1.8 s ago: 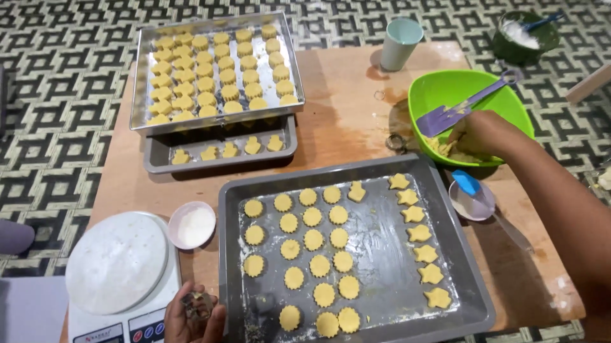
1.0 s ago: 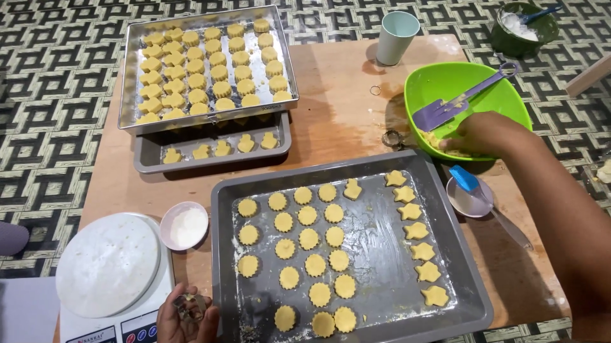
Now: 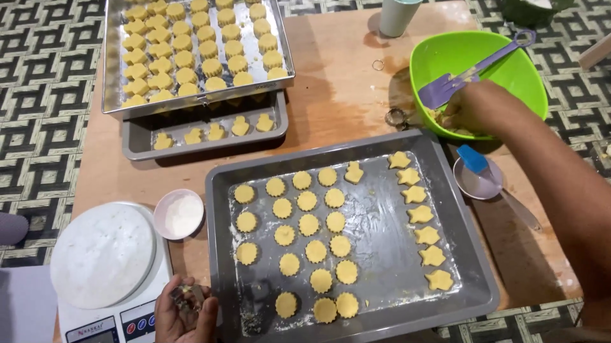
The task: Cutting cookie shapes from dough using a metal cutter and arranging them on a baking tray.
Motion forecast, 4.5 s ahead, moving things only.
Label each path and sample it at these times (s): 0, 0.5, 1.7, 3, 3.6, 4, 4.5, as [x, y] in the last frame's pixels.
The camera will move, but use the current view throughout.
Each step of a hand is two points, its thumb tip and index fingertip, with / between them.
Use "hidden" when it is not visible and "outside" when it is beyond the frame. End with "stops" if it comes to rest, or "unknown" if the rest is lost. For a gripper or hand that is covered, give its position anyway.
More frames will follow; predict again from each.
small metal cookie cutter: [187, 298] [186, 298] [187, 298] [192, 298] [192, 300] [284, 274] [389, 245]
lump of yellow dough: hidden hidden hidden hidden [485, 65] [523, 149] [502, 201]
left hand: [213, 297]/[181, 280] [212, 295]/[180, 280] [212, 297]/[180, 279] [218, 297]/[184, 280] [217, 296]/[185, 281] [300, 295]/[285, 241] [388, 262]/[401, 227]
right hand: [445, 126]/[446, 121] [473, 105]/[471, 87] [478, 79]/[468, 84] [537, 15]/[485, 54] [491, 65]/[484, 51] [536, 96]/[513, 115] [485, 136]/[465, 155]

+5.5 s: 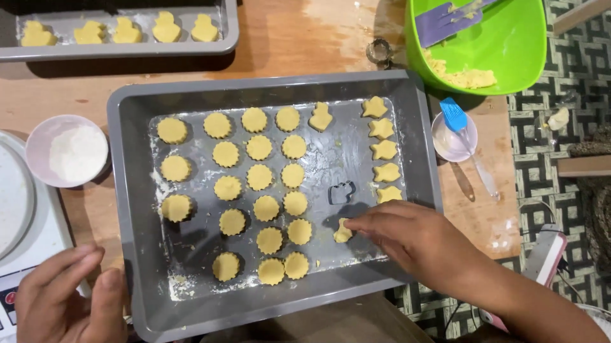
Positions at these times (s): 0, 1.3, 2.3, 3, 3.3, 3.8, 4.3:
left hand: [116, 264]/[96, 253] [98, 268]/[93, 262] [100, 271]/[95, 263] [102, 269]/[96, 263] [100, 267]/[96, 261] [99, 266]/[100, 260] [99, 261]/[98, 257]
right hand: [366, 243]/[345, 223] [365, 233]/[332, 217] [379, 265]/[349, 258] [366, 231]/[347, 221] [350, 230]/[356, 226] [374, 245]/[337, 222] [375, 244]/[336, 223]

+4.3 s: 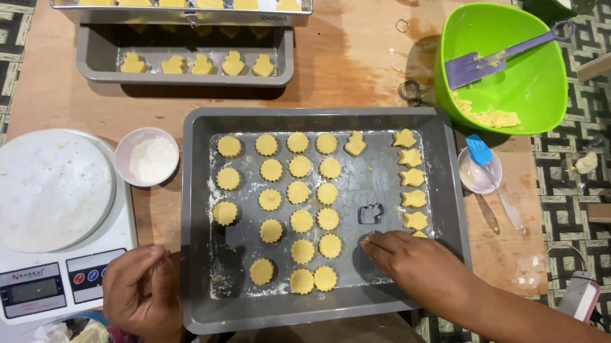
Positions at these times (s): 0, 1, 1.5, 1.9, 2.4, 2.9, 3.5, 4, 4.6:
lump of yellow dough: hidden [370, 240] [395, 208] [369, 218] stops
right hand: [399, 268]/[363, 244] [398, 267]/[365, 247] [408, 222]/[387, 200] [384, 231]/[363, 214] [386, 229]/[370, 219] [401, 235]/[371, 216] [387, 231]/[372, 215] [386, 237]/[370, 215] [415, 233]/[378, 209]

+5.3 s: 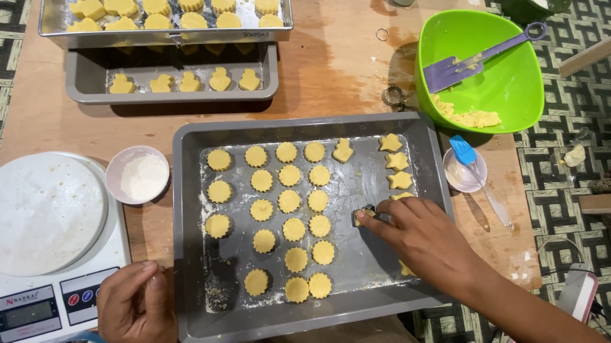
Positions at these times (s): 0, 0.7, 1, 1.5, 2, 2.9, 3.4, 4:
right hand: [406, 233]/[361, 213] [398, 224]/[377, 206] [360, 236]/[386, 206] [361, 234]/[372, 196] [367, 228]/[380, 208] [371, 226]/[383, 213] [404, 231]/[372, 208] [414, 237]/[358, 210]

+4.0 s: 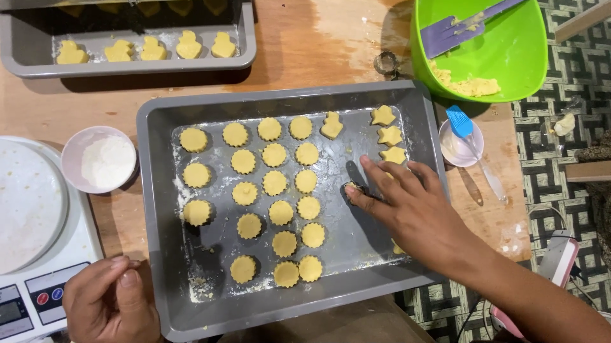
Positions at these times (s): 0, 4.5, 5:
right hand: [407, 215]/[350, 189] [489, 46]/[485, 38] [481, 53]/[475, 47]

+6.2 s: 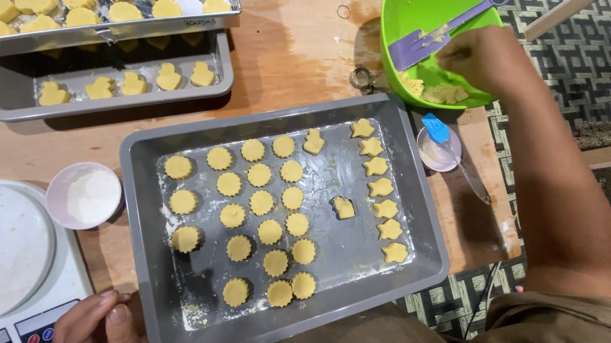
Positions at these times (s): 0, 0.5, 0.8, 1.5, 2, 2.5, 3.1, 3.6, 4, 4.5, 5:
small pinch of yellow dough: hidden hidden hidden hidden hidden hidden [442, 56] [475, 47] [458, 53] [359, 205] hidden
left hand: [118, 302]/[114, 293] [108, 302]/[122, 298] [112, 310]/[114, 297] [114, 301]/[112, 291] [116, 302]/[113, 292] [119, 305]/[114, 293] [118, 303]/[114, 292] [116, 303]/[112, 292] [115, 301]/[113, 292] [119, 304]/[118, 298] [128, 306]/[126, 299]
right hand: [441, 63]/[442, 57] [441, 76]/[441, 75] [438, 74]/[438, 76] [431, 77]/[434, 69] [431, 67]/[427, 60] [436, 67]/[441, 65] [448, 59]/[448, 60] [473, 47]/[467, 45] [461, 48]/[461, 39] [371, 206]/[351, 181] [350, 224]/[344, 213]

